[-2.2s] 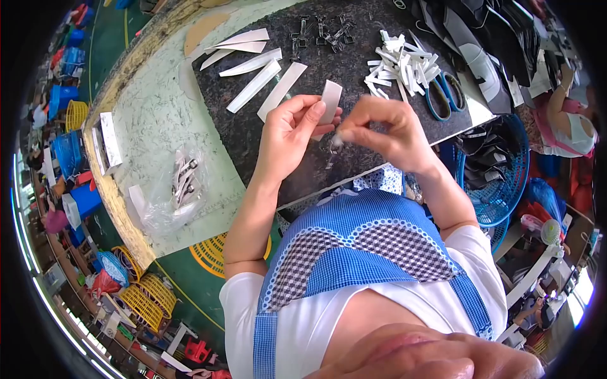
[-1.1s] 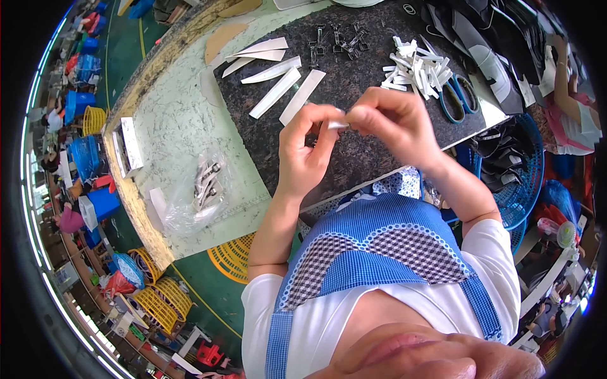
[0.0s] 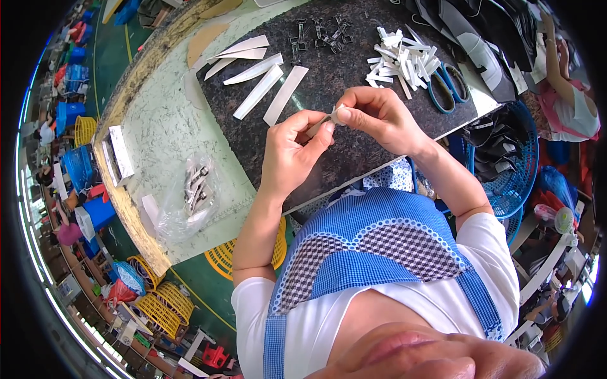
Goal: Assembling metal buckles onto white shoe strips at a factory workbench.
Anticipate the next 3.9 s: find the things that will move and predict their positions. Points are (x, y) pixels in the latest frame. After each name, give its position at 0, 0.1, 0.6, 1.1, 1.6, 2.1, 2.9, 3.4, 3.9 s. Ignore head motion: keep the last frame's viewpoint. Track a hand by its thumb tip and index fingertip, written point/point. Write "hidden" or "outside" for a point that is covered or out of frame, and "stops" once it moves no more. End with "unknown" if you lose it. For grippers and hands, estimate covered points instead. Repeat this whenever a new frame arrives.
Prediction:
long white shoe strip: (320, 125) (323, 126) (314, 131) (297, 127) (307, 110) (300, 101) (317, 104) (323, 110) (323, 101)
small metal buckle: (322, 131) (322, 133) (323, 144) (297, 141) (303, 110) (302, 107) (321, 115) hidden hidden
short narrow white strip: hidden hidden hidden hidden hidden (315, 115) (325, 108) stops
left hand: (334, 126)/(331, 124) (332, 134)/(328, 130) (308, 124)/(312, 115) (295, 121)/(289, 118) (309, 119)/(303, 100) (309, 116)/(295, 88) (322, 121)/(318, 110) (327, 124)/(322, 118) (321, 119)/(321, 104)
right hand: (341, 118)/(341, 122) (338, 122)/(340, 110) (354, 154)/(357, 143) (398, 100)/(401, 92) (386, 100)/(388, 97) (332, 119)/(333, 110) (334, 105)/(327, 109) (338, 109)/(330, 104) (334, 108)/(333, 104)

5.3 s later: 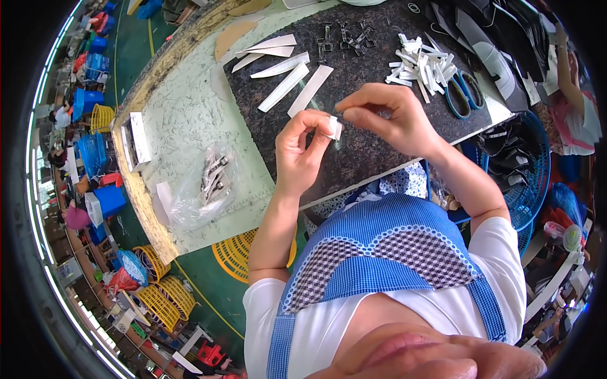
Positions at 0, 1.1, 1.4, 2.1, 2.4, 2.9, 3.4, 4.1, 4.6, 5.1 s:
long white shoe strip: (329, 128) (352, 130) (365, 142) hidden hidden hidden hidden hidden hidden hidden
long white shoe strip: (310, 90) (310, 90) (310, 90) (310, 90) (309, 88) (299, 83) (310, 92) (329, 108) stops
small metal buckle: hidden hidden hidden hidden hidden hidden hidden (394, 152) (353, 129) (386, 112)
left hand: (335, 128)/(330, 130) (352, 137)/(349, 123) (364, 151)/(359, 145) (307, 126)/(298, 111) (304, 116)/(297, 105) (279, 102)/(282, 93) (375, 134)/(384, 100) (383, 151)/(381, 150) (357, 135)/(357, 133) (390, 122)/(391, 116)
right hand: (353, 118)/(348, 109) (361, 121)/(358, 122) (364, 127)/(366, 130) (359, 134)/(356, 127) (384, 105)/(382, 99) (306, 47)/(307, 41) (380, 133)/(371, 130) (415, 155)/(411, 148) (419, 97)/(427, 100) (418, 129)/(424, 118)

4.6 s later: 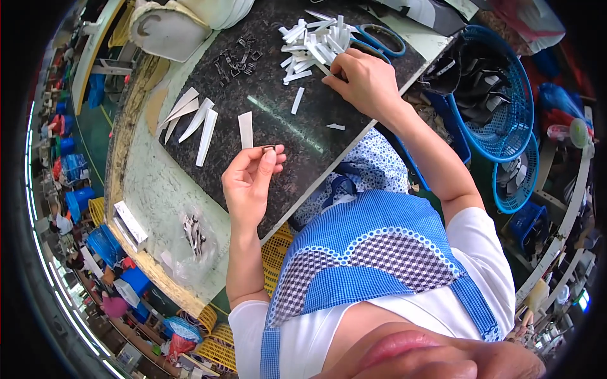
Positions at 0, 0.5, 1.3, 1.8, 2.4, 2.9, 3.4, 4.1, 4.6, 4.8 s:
long white shoe strip: (247, 135) (247, 135) (247, 135) (246, 131) (333, 118) (351, 131) (331, 146) (330, 144) (330, 161) (307, 159)
small metal buckle: (269, 149) (291, 117) (334, 130) (355, 133) (334, 139) hidden hidden (336, 140) (341, 156) (321, 163)
short narrow white strip: hidden (304, 115) (327, 128) (358, 121) (337, 130) hidden hidden hidden hidden hidden
left hand: (274, 153)/(277, 149) (298, 125)/(299, 118) (327, 138)/(326, 132) (259, 125)/(241, 113) (326, 123)/(337, 122) (351, 139)/(355, 133) (330, 144)/(330, 140) (341, 147)/(341, 147) (339, 169)/(335, 162) (306, 171)/(304, 160)
right hand: (331, 77)/(343, 75) (324, 119)/(321, 106) (344, 122)/(331, 114) (365, 134)/(364, 130) (347, 131)/(345, 125) (367, 119)/(365, 113) (351, 144)/(347, 134) (351, 139)/(350, 134) (353, 151)/(352, 146) (347, 154)/(348, 148)

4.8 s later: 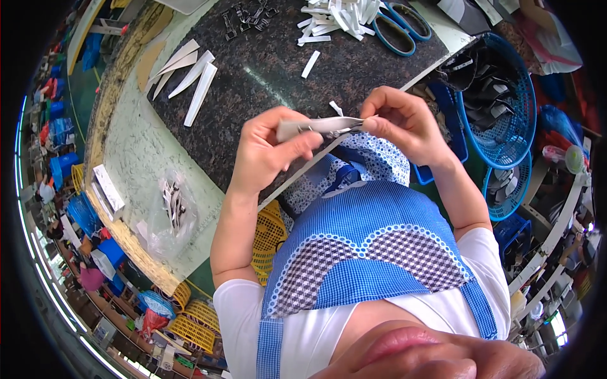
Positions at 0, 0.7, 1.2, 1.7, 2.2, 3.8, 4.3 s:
long white shoe strip: (320, 126) (279, 117) (277, 102) (297, 97) (328, 111) (303, 115) (306, 111)
blue-handled scissors: (389, 20) (389, 20) (389, 20) (389, 20) (395, 30) (333, 68) (333, 68)
small metal buckle: (334, 133) (287, 114) (288, 105) (299, 116) hidden hidden hidden
short narrow white strip: (310, 63) (305, 57) (292, 109) (312, 105) (334, 116) (311, 118) (320, 116)
left hand: (317, 139)/(315, 127) (293, 121)/(282, 110) (298, 113)/(283, 83) (307, 121)/(303, 101) (330, 130)/(331, 120) (310, 133)/(314, 120) (322, 127)/(324, 118)
right hand: (365, 126)/(364, 121) (320, 70)/(320, 58) (311, 113)/(305, 99) (319, 104)/(310, 104) (402, 41)/(408, 24) (346, 102)/(338, 86) (334, 112)/(330, 103)

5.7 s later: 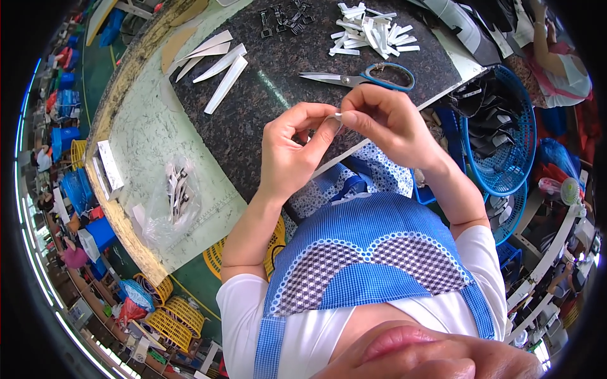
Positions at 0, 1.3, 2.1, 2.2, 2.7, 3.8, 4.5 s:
long white shoe strip: (334, 117) (306, 125) hidden hidden hidden hidden hidden
long white shoe strip: (226, 84) (226, 84) (228, 82) (228, 77) (302, 117) (293, 127) (293, 127)
small metal buckle: hidden hidden hidden hidden hidden (239, 117) (287, 106)
left hand: (338, 123)/(337, 113) (314, 130)/(316, 125) (222, 113)/(213, 104) (223, 99)/(216, 93) (286, 134)/(277, 129) (240, 120)/(246, 111) (292, 116)/(296, 104)
right hand: (344, 122)/(347, 118) (320, 116)/(322, 119) (306, 127)/(299, 129) (321, 130)/(316, 130) (299, 23)/(303, 14) (356, 55)/(360, 49) (329, 96)/(328, 97)

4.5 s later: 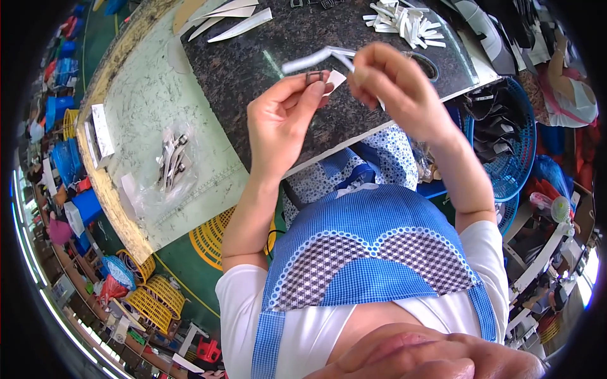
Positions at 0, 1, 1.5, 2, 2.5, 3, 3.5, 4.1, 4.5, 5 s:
small metal buckle: (314, 77) (288, 38) (328, 65) (287, 54) (298, 39) (305, 48) hidden hidden hidden (313, 120)
short narrow white strip: (305, 63) (334, 45) (339, 46) (335, 49) (311, 48) (311, 47) (257, 48) stops
short narrow white strip: hidden hidden hidden hidden hidden hidden (354, 49) (336, 53) (333, 48) (343, 67)
left hand: (319, 87)/(323, 77) (291, 45)/(291, 42) (323, 63)/(324, 59) (292, 58)/(288, 53) (302, 47)/(299, 37) (312, 55)/(309, 46) (310, 57)/(306, 39) (323, 71)/(328, 58) (331, 62)/(338, 52) (344, 84)/(344, 85)
right hand: (361, 72)/(358, 75) (362, 59)/(362, 61) (352, 59)/(353, 61) (350, 56)/(351, 56) (331, 50)/(329, 47) (344, 42)/(332, 35) (364, 42)/(364, 37) (348, 57)/(342, 43) (351, 44)/(348, 39) (363, 53)/(359, 56)

